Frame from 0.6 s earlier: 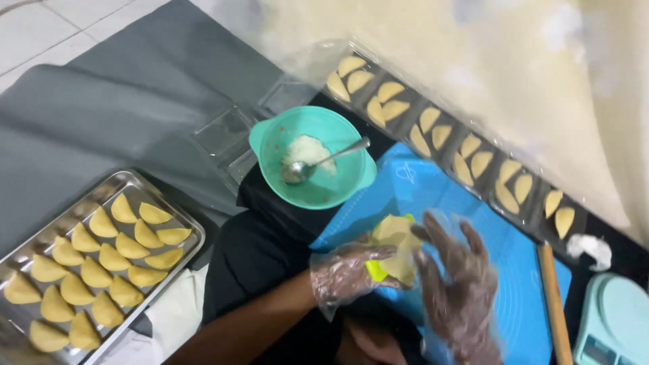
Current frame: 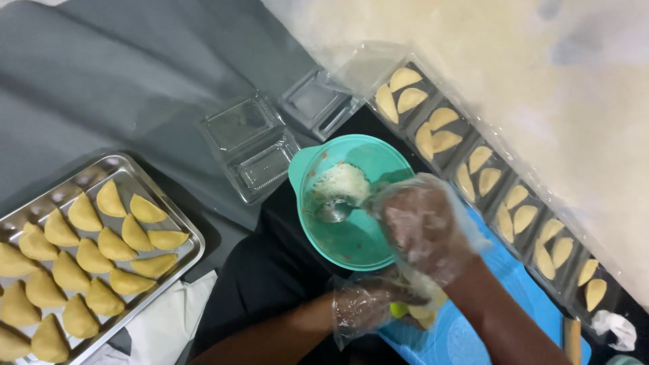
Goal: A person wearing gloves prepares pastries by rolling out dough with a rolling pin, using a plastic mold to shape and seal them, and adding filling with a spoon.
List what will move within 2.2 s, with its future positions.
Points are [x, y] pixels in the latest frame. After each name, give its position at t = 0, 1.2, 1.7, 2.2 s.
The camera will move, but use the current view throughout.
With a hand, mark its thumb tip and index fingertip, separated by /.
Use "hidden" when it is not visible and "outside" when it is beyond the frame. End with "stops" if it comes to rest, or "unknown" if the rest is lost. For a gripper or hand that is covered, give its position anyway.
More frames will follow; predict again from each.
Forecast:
metal spoon: [355, 206] [365, 201] [385, 191] [372, 202]
green plastic mold with dough round: [416, 299] [405, 288] hidden hidden
left hand: [427, 296]/[435, 286] [412, 286]/[425, 280] unknown
right hand: [414, 182]/[385, 180] [438, 200]/[411, 183] [435, 178]/[446, 175] [430, 181]/[409, 174]

